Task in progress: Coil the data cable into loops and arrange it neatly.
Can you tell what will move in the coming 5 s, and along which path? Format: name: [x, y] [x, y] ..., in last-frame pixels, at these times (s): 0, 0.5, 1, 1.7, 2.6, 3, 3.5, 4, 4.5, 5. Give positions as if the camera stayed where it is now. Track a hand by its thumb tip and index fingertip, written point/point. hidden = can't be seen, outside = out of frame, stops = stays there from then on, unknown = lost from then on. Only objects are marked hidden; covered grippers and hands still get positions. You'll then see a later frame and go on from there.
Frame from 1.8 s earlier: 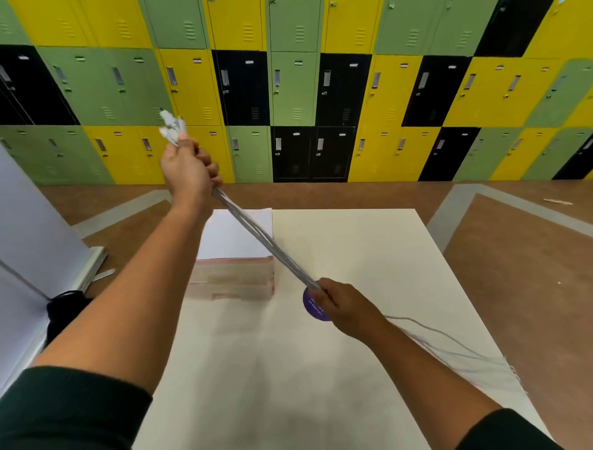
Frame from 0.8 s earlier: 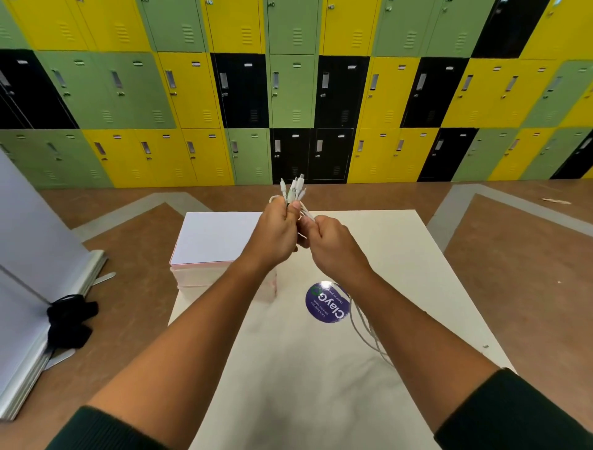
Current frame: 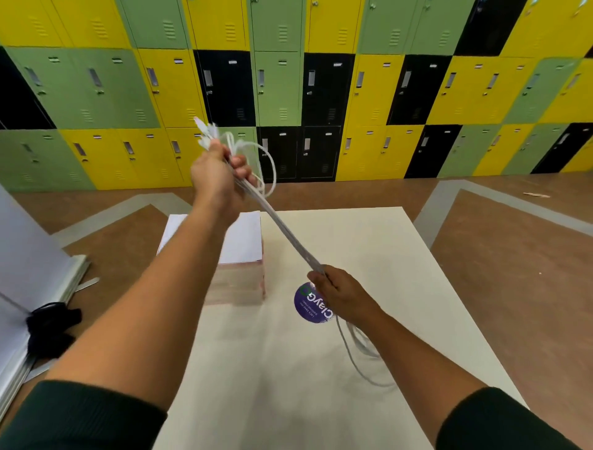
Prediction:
bundle of white data cables: [278, 223] [254, 198] [269, 205] [300, 270] [327, 279] [337, 269] [306, 324] [315, 339] [366, 336] [366, 329]
left hand: [219, 146]/[230, 156] [172, 112]/[186, 123] [189, 132]/[203, 144] [277, 206]/[284, 216] [305, 229]/[312, 247] [263, 192]/[268, 204] [281, 176]/[285, 189] [260, 204]/[266, 211] [293, 201]/[296, 196] [310, 234]/[299, 263]
right hand: [310, 271]/[317, 288] [336, 288]/[350, 310] [363, 277]/[366, 299] [396, 328]/[397, 329] [321, 269]/[321, 254] [344, 281]/[351, 289] [266, 246]/[271, 217] [282, 248]/[284, 273] [307, 243]/[325, 259] [307, 234]/[327, 252]

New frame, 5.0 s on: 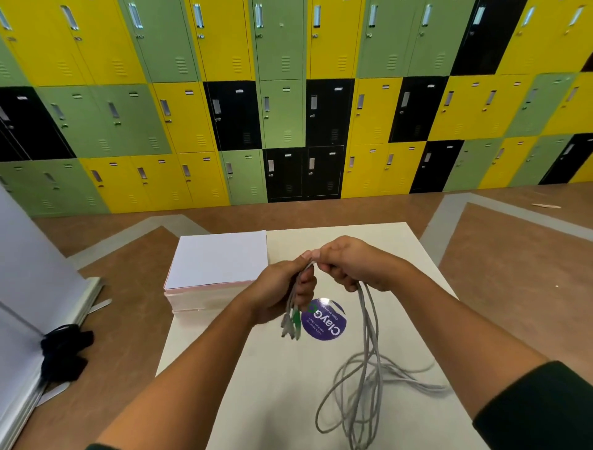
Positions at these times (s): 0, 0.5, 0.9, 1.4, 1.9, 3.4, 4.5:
bundle of white data cables: [369, 343] [345, 308] [325, 297] [333, 299] [310, 299] [304, 307] [359, 340]
left hand: [312, 252]/[302, 279] [275, 202]/[270, 234] [240, 179]/[245, 208] [265, 210]/[296, 212] [243, 191]/[271, 190] [246, 202]/[262, 196] [324, 258]/[324, 282]
right hand: [309, 252]/[328, 269] [309, 258]/[320, 271] [300, 256]/[309, 286] [322, 260]/[309, 269] [299, 281]/[298, 303] [289, 296]/[298, 324] [299, 308]/[314, 323]

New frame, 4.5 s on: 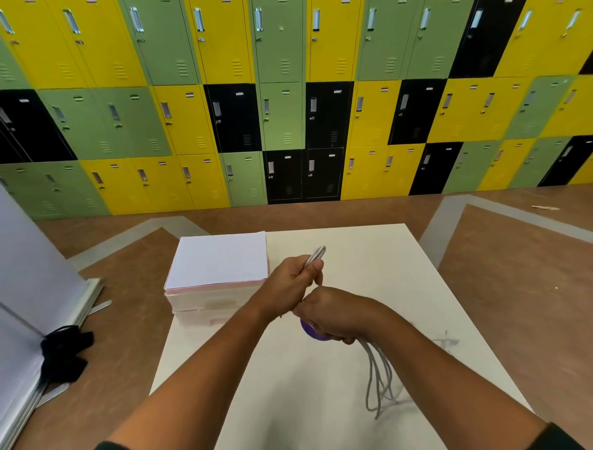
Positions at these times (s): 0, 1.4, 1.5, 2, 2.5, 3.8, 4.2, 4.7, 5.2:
bundle of white data cables: [357, 339] [322, 299] [322, 298] [323, 304] [321, 312] [300, 269] [293, 257] [291, 256] [298, 275]
left hand: [321, 258]/[322, 282] [305, 252]/[293, 282] [303, 253]/[293, 284] [314, 270]/[296, 292] [314, 268]/[306, 295] [270, 217]/[271, 241] [265, 212]/[277, 233] [254, 210]/[274, 228] [296, 226]/[301, 248]
right hand: [298, 307]/[312, 322] [298, 256]/[302, 261] [298, 256]/[309, 273] [318, 267]/[316, 277] [316, 261]/[316, 278] [313, 296]/[314, 311] [308, 303]/[310, 318] [309, 306]/[311, 327] [298, 303]/[306, 312]

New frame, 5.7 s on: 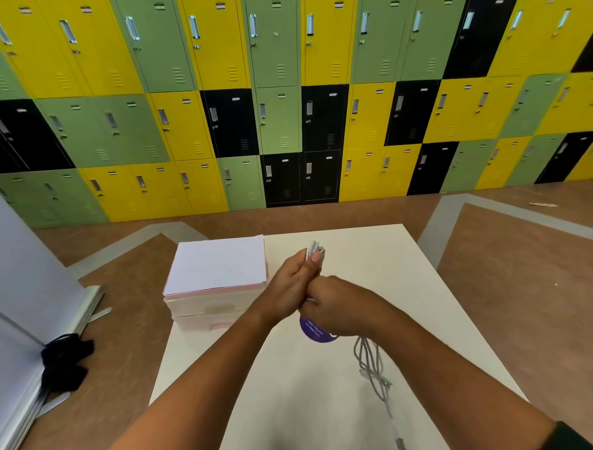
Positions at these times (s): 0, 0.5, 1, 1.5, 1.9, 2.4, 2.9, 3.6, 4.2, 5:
bundle of white data cables: [313, 278] [307, 275] [289, 278] [294, 281] [299, 290] [301, 289] [302, 288] [297, 272] [303, 285] [309, 277]
left hand: [319, 253]/[327, 269] [283, 235]/[309, 264] [263, 218]/[294, 251] [282, 225]/[312, 249] [291, 236]/[296, 266] [298, 238]/[312, 264] [296, 236]/[300, 264] [286, 230]/[295, 260] [298, 245]/[294, 273] [290, 233]/[296, 262]
right hand: [304, 301]/[303, 308] [297, 278]/[287, 285] [309, 248]/[297, 240] [336, 229]/[323, 247] [315, 226]/[306, 245] [324, 227]/[306, 237] [326, 242]/[312, 264] [300, 263]/[300, 275] [306, 254]/[317, 266] [319, 235]/[308, 259]

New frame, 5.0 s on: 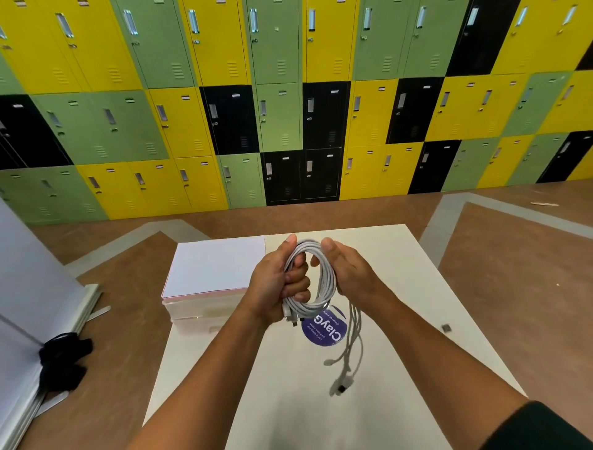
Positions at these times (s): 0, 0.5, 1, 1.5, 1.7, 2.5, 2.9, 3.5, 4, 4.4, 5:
bundle of white data cables: [313, 283] [314, 285] [315, 287] [315, 285] [309, 273] [296, 259] [301, 262] [316, 261] [314, 273] [306, 271] [287, 243]
left hand: [294, 236]/[299, 267] [303, 243]/[305, 264] [302, 244]/[303, 268] [304, 241]/[310, 260] [293, 230]/[293, 251] [263, 214]/[267, 238] [267, 216]/[273, 240] [302, 214]/[298, 237] [302, 226]/[301, 245] [293, 227]/[291, 248] [256, 197]/[257, 218]
right hand: [323, 239]/[312, 264] [308, 252]/[315, 264] [313, 256]/[316, 269] [312, 264]/[316, 271] [330, 261]/[329, 282] [345, 300]/[351, 321] [342, 305]/[355, 329] [328, 277]/[321, 248] [336, 260]/[336, 280] [328, 273]/[330, 278] [337, 292]/[330, 296]

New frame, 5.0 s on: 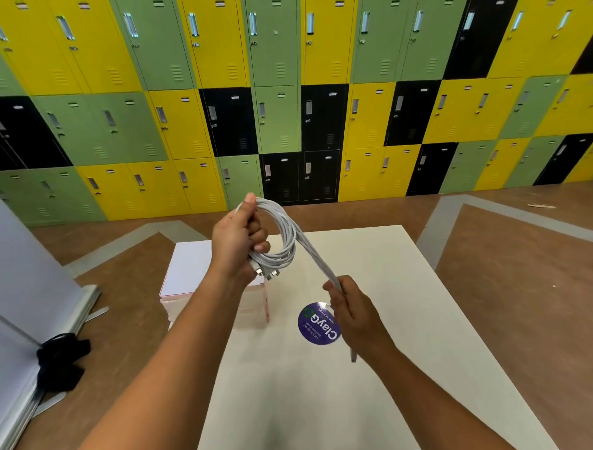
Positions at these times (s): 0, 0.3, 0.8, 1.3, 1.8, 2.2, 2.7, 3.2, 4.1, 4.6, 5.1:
bundle of white data cables: [283, 241] [282, 242] [296, 250] [298, 253] [310, 258] [341, 268] [335, 276] [328, 268] [332, 266] [328, 267] [301, 251]
left hand: [252, 196]/[253, 216] [250, 199]/[252, 219] [258, 209]/[270, 228] [265, 213]/[274, 232] [283, 221]/[290, 242] [321, 240]/[324, 264] [325, 248]/[321, 275] [304, 240]/[309, 263] [308, 240]/[314, 261] [303, 243]/[308, 265] [262, 219]/[273, 237]
right hand: [331, 290]/[325, 293] [336, 292]/[326, 308] [333, 288]/[334, 309] [324, 297]/[326, 321] [335, 281]/[340, 301] [367, 227]/[357, 247] [351, 237]/[341, 252] [338, 253]/[327, 246] [342, 265]/[339, 251] [352, 268]/[344, 264] [349, 280]/[336, 275]

